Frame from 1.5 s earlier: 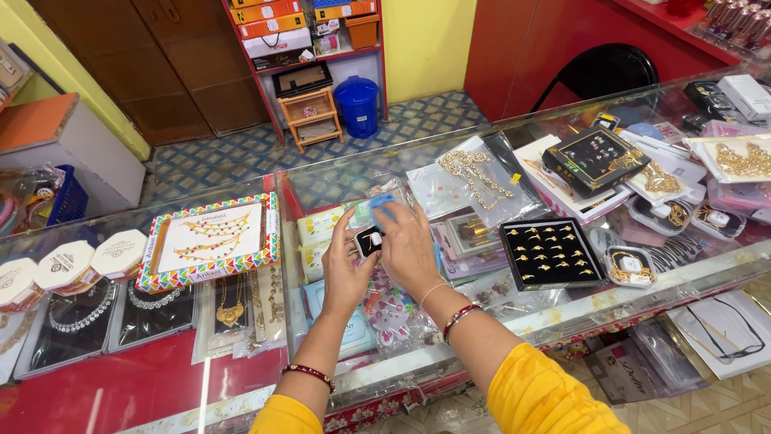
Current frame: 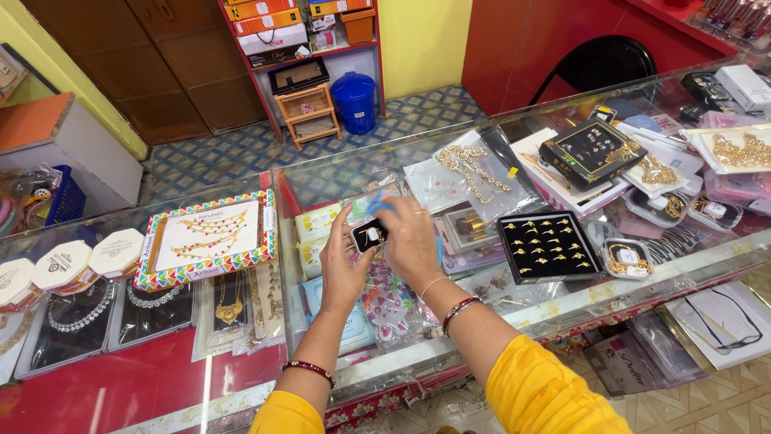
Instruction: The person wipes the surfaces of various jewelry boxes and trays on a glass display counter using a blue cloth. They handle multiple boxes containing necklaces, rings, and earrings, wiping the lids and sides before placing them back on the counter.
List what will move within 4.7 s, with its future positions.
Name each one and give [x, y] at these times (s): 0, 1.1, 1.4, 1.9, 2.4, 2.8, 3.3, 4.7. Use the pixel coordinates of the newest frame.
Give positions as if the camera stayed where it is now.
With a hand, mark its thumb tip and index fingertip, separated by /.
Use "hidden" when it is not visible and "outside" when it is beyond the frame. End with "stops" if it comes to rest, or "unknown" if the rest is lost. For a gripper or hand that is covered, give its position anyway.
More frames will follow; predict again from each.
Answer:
blue cloth: [381, 203] [422, 197] [419, 196] [414, 204] [418, 202] [433, 199] [418, 201] [424, 194]
left hand: [377, 250]/[349, 204] [376, 250]/[346, 206] [377, 251]/[346, 206] [379, 253]/[350, 207] [379, 250]/[350, 215] [375, 247]/[335, 208] [374, 245]/[341, 209] [362, 240]/[355, 228]
right hand: [391, 227]/[376, 212] [393, 223]/[390, 220] [397, 222]/[396, 220] [397, 221]/[398, 218] [398, 221]/[398, 221] [434, 225]/[426, 210] [427, 234]/[399, 229] [429, 230]/[405, 208]

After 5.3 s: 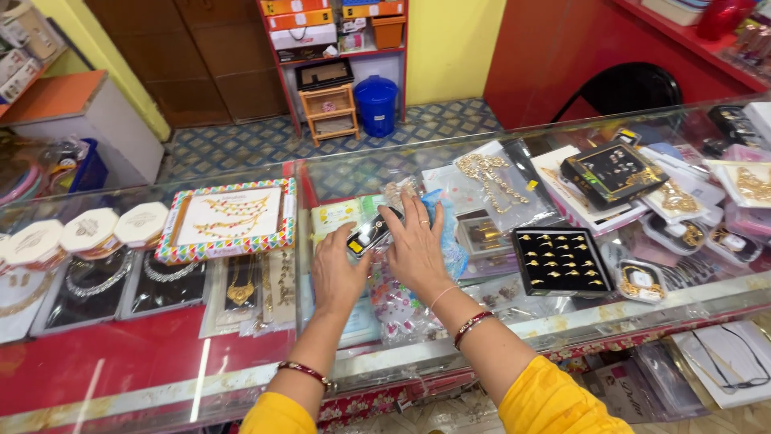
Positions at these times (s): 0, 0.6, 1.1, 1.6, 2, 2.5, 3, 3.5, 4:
blue cloth: [448, 235] [448, 235] [448, 235] [448, 235] [448, 235] [372, 213] [332, 197] [351, 235] [351, 235]
slim pendant necklace box: [372, 233] [193, 295] [152, 301] [191, 294] [232, 290] [299, 244] [309, 264] [196, 285] [95, 286]
left hand: [369, 253]/[351, 223] [186, 314]/[175, 281] [153, 319]/[137, 285] [165, 278]/[182, 293] [215, 303]/[210, 290] [282, 246]/[310, 259] [294, 260]/[315, 273] [181, 298]/[175, 265] [83, 304]/[76, 279]
right hand: [395, 245]/[383, 208] [237, 310]/[229, 287] [199, 316]/[187, 292] [232, 283]/[220, 266] [298, 267]/[287, 249] [365, 251]/[355, 226] [335, 228]/[320, 211] [253, 282]/[239, 250] [139, 327]/[133, 283]

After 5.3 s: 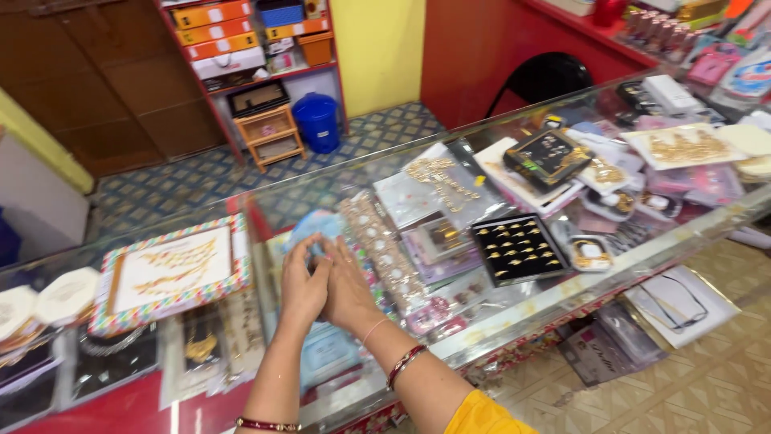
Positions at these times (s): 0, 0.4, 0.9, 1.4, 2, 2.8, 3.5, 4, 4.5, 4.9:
blue cloth: [316, 229] [428, 226] [552, 165] [547, 163] [427, 202] [319, 242] [320, 233] [323, 254] [317, 245] [355, 213]
black and gold earring box: [546, 158] [546, 158] [546, 158] [525, 153] [401, 227] [347, 268] [338, 261] [360, 244] [365, 245] [348, 257]
left hand: [324, 259]/[315, 237] [426, 213]/[423, 197] [527, 153]/[505, 132] [521, 153]/[505, 145] [436, 232]/[358, 204] [322, 269]/[300, 257] [373, 281]/[285, 236] [352, 275]/[292, 234] [352, 270]/[292, 236] [371, 285]/[296, 236]
right hand: [312, 297]/[309, 261] [437, 219]/[441, 215] [578, 178]/[587, 160] [573, 178]/[573, 165] [460, 211]/[455, 203] [329, 267]/[330, 247] [347, 244]/[327, 232] [353, 278]/[340, 267] [330, 281]/[323, 260] [362, 238]/[354, 219]

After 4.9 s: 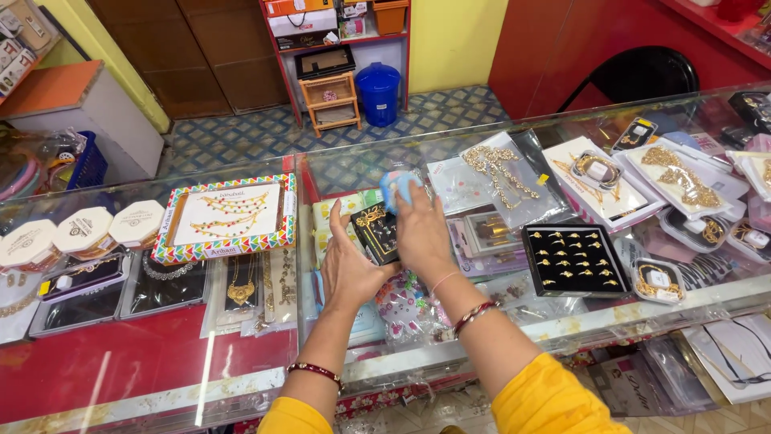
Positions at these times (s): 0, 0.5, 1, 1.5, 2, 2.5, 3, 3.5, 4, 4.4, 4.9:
blue cloth: [399, 188] [387, 188] [394, 217] [380, 197] [411, 192] [460, 179] [406, 201] [403, 200] [375, 215] [404, 204] [423, 195]
black and gold earring box: [383, 231] [385, 230] [398, 226] [387, 232] [388, 230] [406, 235] [402, 242] [397, 241] [420, 234] [391, 245] [401, 239]
left hand: [401, 265]/[335, 200] [402, 263]/[336, 198] [383, 257]/[337, 205] [400, 265]/[336, 209] [405, 263]/[349, 198] [382, 257]/[384, 223] [415, 277]/[359, 205] [410, 278]/[338, 198] [391, 263]/[337, 200] [403, 280]/[336, 204] [417, 277]/[342, 201]
right hand: [401, 215]/[396, 193] [388, 214]/[386, 190] [389, 264]/[395, 232] [374, 220]/[378, 194] [392, 213]/[422, 181] [470, 167]/[460, 170] [409, 224]/[411, 202] [407, 220]/[408, 197] [379, 251]/[373, 222] [401, 233]/[404, 204] [417, 219]/[425, 194]

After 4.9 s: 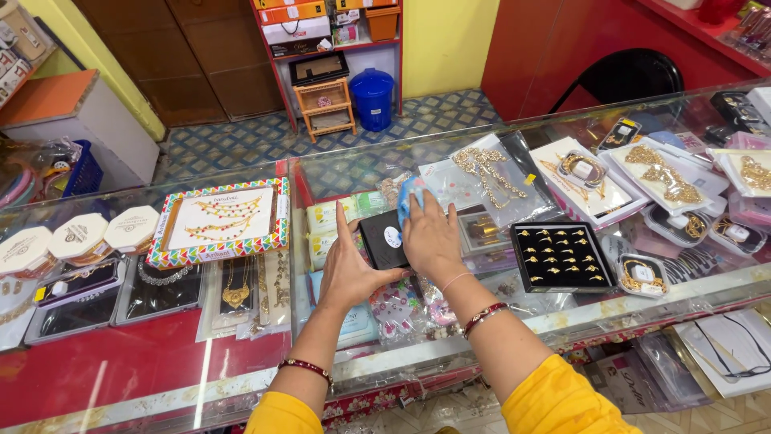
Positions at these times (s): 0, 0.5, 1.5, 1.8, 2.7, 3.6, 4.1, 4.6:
blue cloth: [412, 197] [431, 210] [391, 173] [376, 178] [398, 196] [401, 239] [283, 245] [232, 217]
black and gold earring box: [390, 240] [389, 233] [373, 217] [374, 221] [364, 209] [349, 234] [226, 218] [196, 206]
left hand: [407, 277]/[332, 204] [398, 274]/[331, 200] [377, 236]/[361, 213] [382, 246]/[365, 225] [378, 240]/[363, 217] [335, 248]/[331, 224] [213, 256]/[161, 197] [185, 237]/[154, 207]
right hand: [406, 220]/[414, 196] [425, 240]/[431, 217] [406, 175]/[399, 172] [382, 172]/[386, 179] [409, 176]/[400, 182] [414, 197]/[393, 212] [271, 219]/[267, 217] [219, 214]/[229, 193]

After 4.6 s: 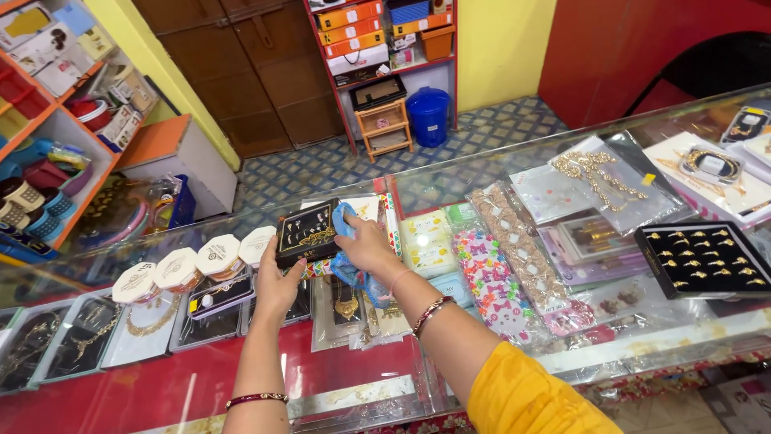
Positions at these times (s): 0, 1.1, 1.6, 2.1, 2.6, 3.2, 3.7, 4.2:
blue cloth: [347, 241] [553, 217] [763, 208] [738, 199] outside [708, 199] [559, 199] [494, 193]
white box lid with gold design: [711, 176] [711, 176] [711, 176] [708, 164] [758, 141] [617, 183] [504, 242] [484, 240]
black tray of gold rings: [706, 259] [706, 259] [706, 259] [706, 259] [729, 271] [735, 271] [716, 267] [716, 267]
left hand: [305, 262]/[275, 236] [520, 221]/[519, 188] [660, 205]/[645, 180] [686, 184]/[644, 174] [685, 155]/[651, 163] [555, 183]/[554, 174] [476, 251]/[462, 232] [453, 246]/[448, 230]
right hand: [338, 239]/[342, 219] [541, 217]/[567, 196] [758, 210]/outside [725, 210]/[749, 164] outside [715, 207]/[701, 183] [542, 204]/[557, 173] [493, 224]/[482, 202]

